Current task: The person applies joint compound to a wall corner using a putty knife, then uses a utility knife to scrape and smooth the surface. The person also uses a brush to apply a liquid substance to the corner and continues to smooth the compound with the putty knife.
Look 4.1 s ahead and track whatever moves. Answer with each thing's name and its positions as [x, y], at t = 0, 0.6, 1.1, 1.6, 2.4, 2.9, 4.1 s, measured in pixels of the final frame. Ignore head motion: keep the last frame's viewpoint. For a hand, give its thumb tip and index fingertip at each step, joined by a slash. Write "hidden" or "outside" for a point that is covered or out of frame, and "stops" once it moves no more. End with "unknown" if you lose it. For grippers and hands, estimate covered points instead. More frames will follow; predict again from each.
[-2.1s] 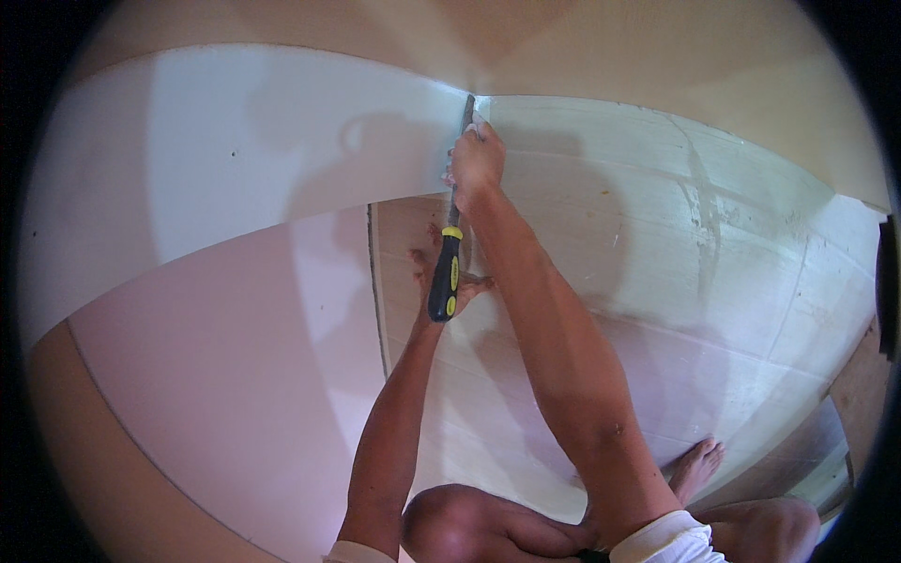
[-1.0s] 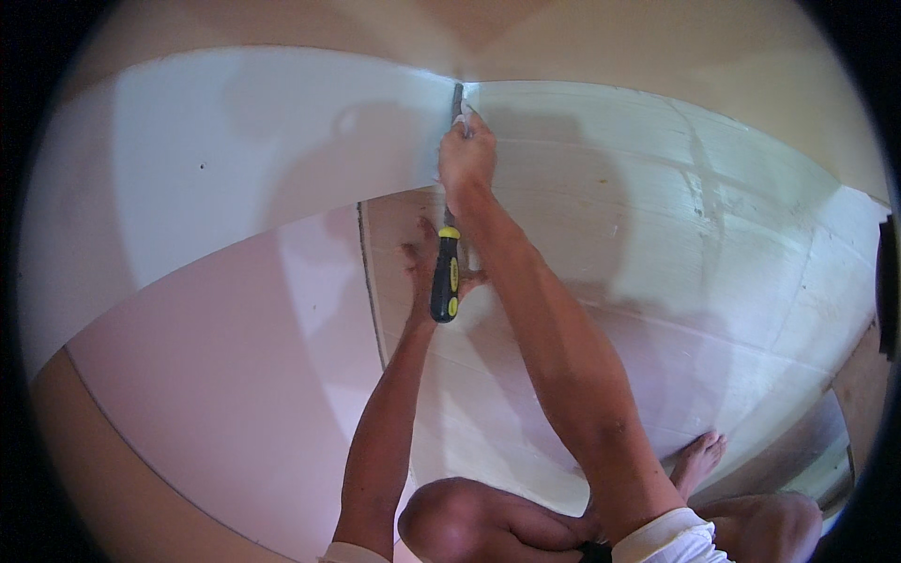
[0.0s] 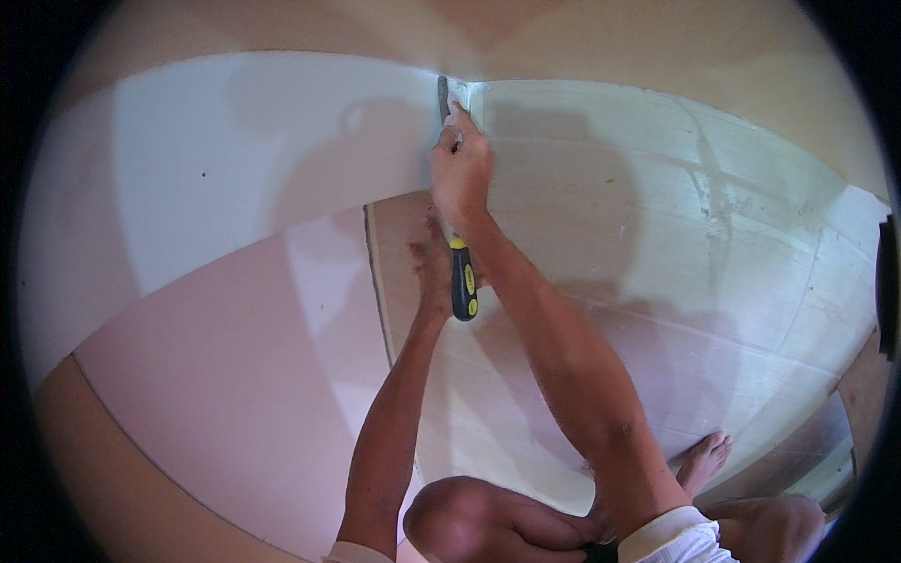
metal file with black and yellow handle: [455, 220] [461, 219] [470, 212] [468, 202] [461, 210] [465, 210] [448, 212]
left hand: [482, 265]/[429, 229] [488, 272]/[424, 225] [467, 235]/[417, 234] [478, 275]/[433, 211] [477, 293]/[433, 226] [463, 291]/[430, 225] [472, 292]/[433, 228]
right hand: [449, 129]/[455, 104] [450, 135]/[455, 117] [460, 128]/[474, 106] [463, 125]/[475, 105] [464, 127]/[474, 100] [466, 129]/[478, 105] [437, 138]/[453, 95]

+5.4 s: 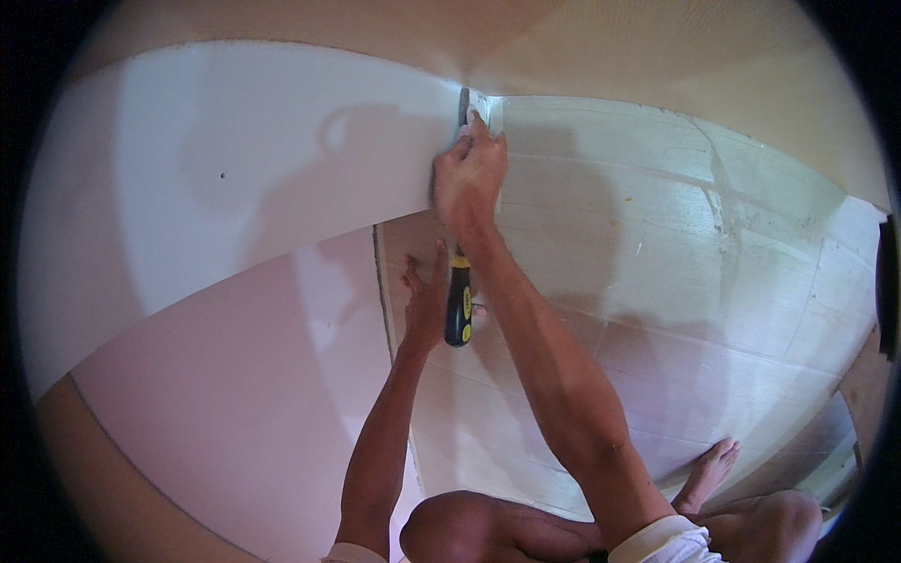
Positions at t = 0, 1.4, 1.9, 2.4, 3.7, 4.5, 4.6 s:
right hand: [464, 145]/[475, 114] [464, 142]/[474, 113] [481, 148]/[488, 128] [480, 133]/[486, 116] [448, 141]/[461, 108] [471, 160]/[483, 133] [485, 154]/[499, 131]

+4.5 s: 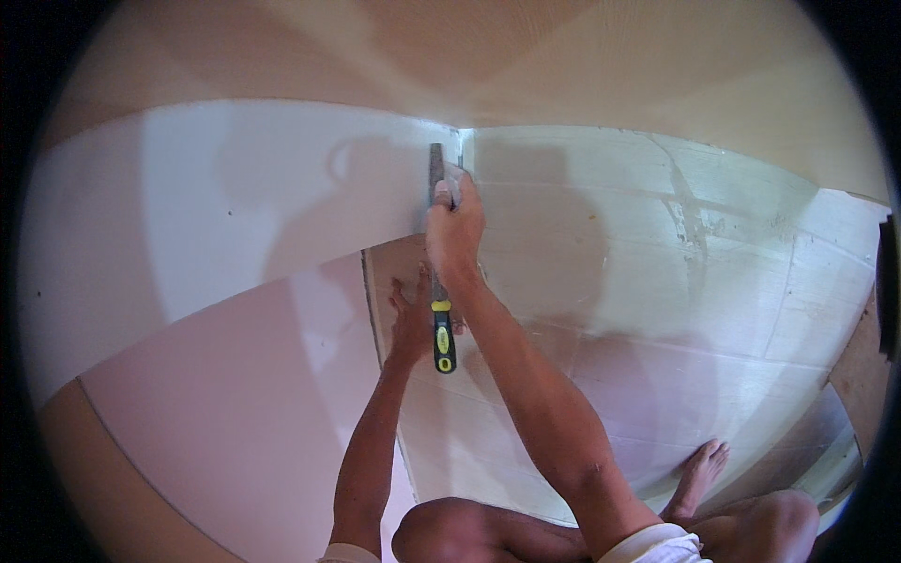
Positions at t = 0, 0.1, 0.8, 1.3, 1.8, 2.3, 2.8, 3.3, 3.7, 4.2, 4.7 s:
metal file with black and yellow handle: [438, 270] [448, 262] [463, 247] [452, 251] [449, 254] [455, 253] [447, 249] [450, 254] [452, 253] [457, 252] [458, 248]
right hand: [443, 190]/[453, 163] [456, 182]/[469, 160] [453, 165]/[467, 148] [446, 170]/[460, 144] [445, 173]/[461, 144] [447, 166]/[462, 148] [428, 173]/[439, 142] [440, 170]/[456, 146] [434, 179]/[448, 149] [445, 172]/[461, 146] [441, 174]/[451, 141]

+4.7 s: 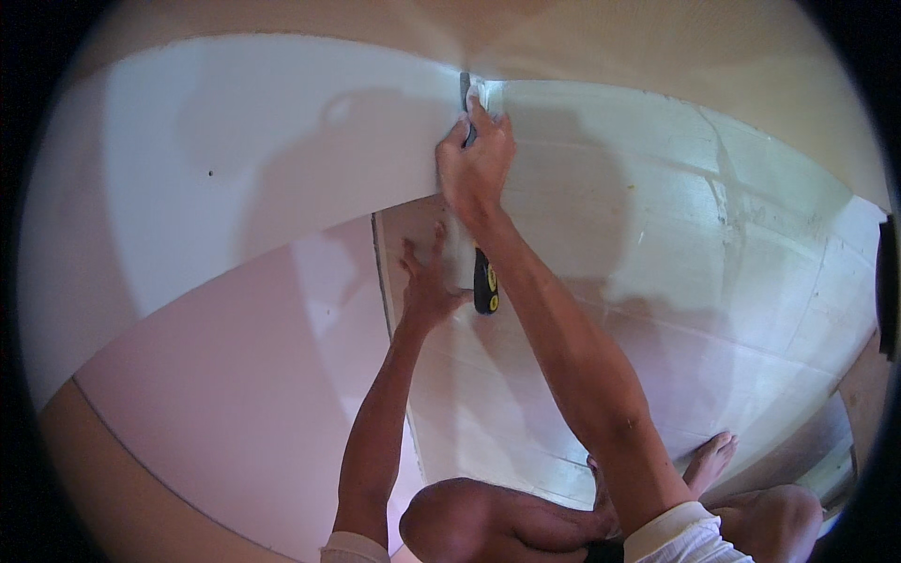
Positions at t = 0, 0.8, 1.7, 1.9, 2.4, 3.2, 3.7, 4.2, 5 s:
metal file with black and yellow handle: [479, 211] [474, 215] [474, 208] [478, 219] [473, 216] [477, 214] [476, 214] [479, 220] [570, 244]
right hand: [463, 129]/[475, 94] [467, 120]/[482, 100] [452, 123]/[463, 90] [467, 127]/[482, 101] [474, 129]/[489, 108] [465, 125]/[481, 101] [474, 120]/[489, 110] [470, 130]/[485, 112] [538, 179]/[542, 147]

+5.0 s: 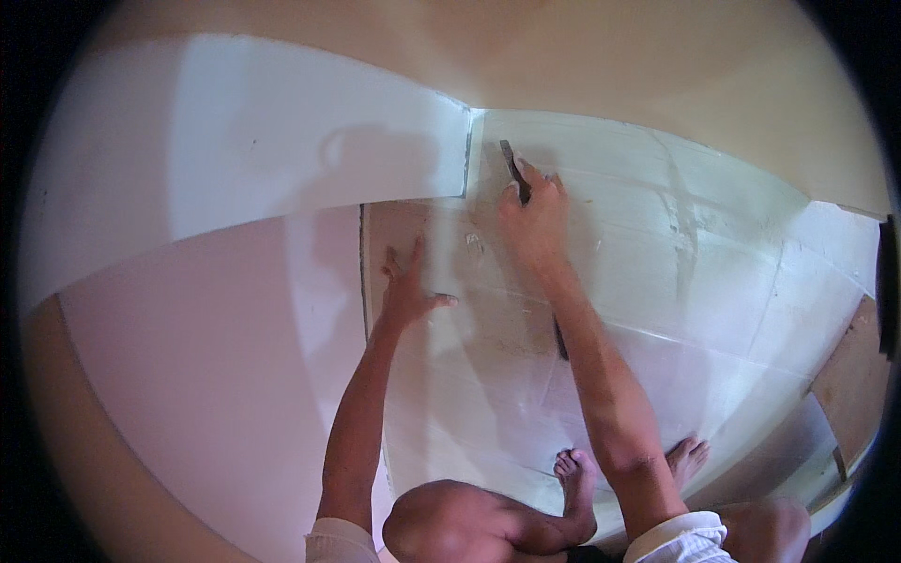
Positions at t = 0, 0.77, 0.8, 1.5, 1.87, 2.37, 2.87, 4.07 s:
metal file with black and yellow handle: [539, 253] [645, 232] [642, 227] [697, 249] stops
left hand: [452, 303]/[417, 235] [423, 293]/[402, 234] [417, 293]/[396, 235] [632, 279]/[624, 208] [769, 285]/[753, 209] [685, 284]/[643, 238] [487, 409]/[473, 396] [540, 400]/[497, 372]
right hand: [512, 192]/[518, 166] [570, 202]/[565, 178] [574, 202]/[571, 181] [760, 175]/[765, 163] unknown

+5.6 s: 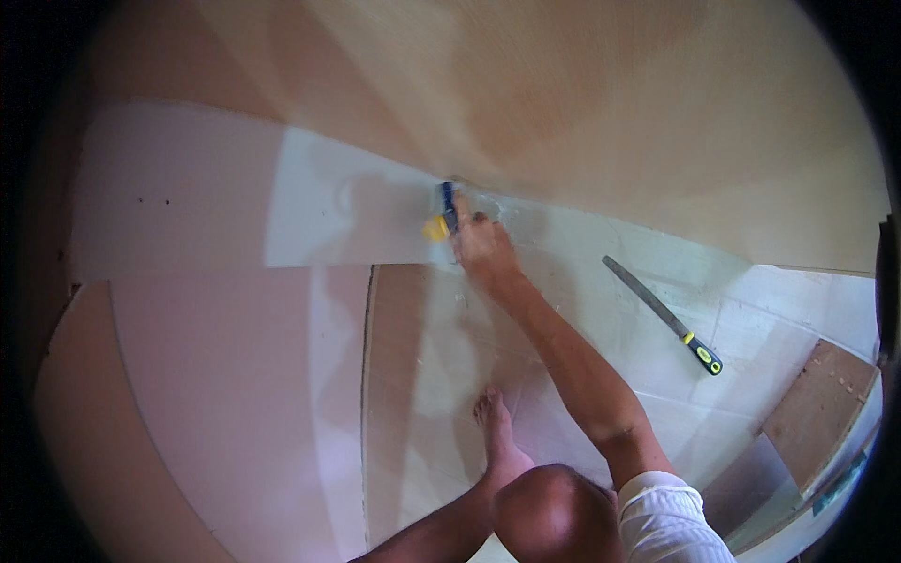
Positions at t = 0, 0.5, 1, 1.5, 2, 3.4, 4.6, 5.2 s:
blue and yellow scraper: [446, 214] [457, 375] [469, 314] [450, 199] [476, 209] [500, 211] [483, 226] [438, 220]
left hand: [532, 428]/[513, 406] [439, 443]/[426, 417] [491, 318]/[484, 319] [479, 218]/[470, 217] [465, 201]/[459, 197] [508, 224]/[494, 228] [476, 222]/[477, 202] [441, 211]/[455, 205]
right hand: [467, 236]/[477, 193] [457, 396]/[459, 352] [683, 346]/[700, 317] [685, 341]/[697, 318] [684, 344]/[697, 321] [678, 345]/[691, 320] stops

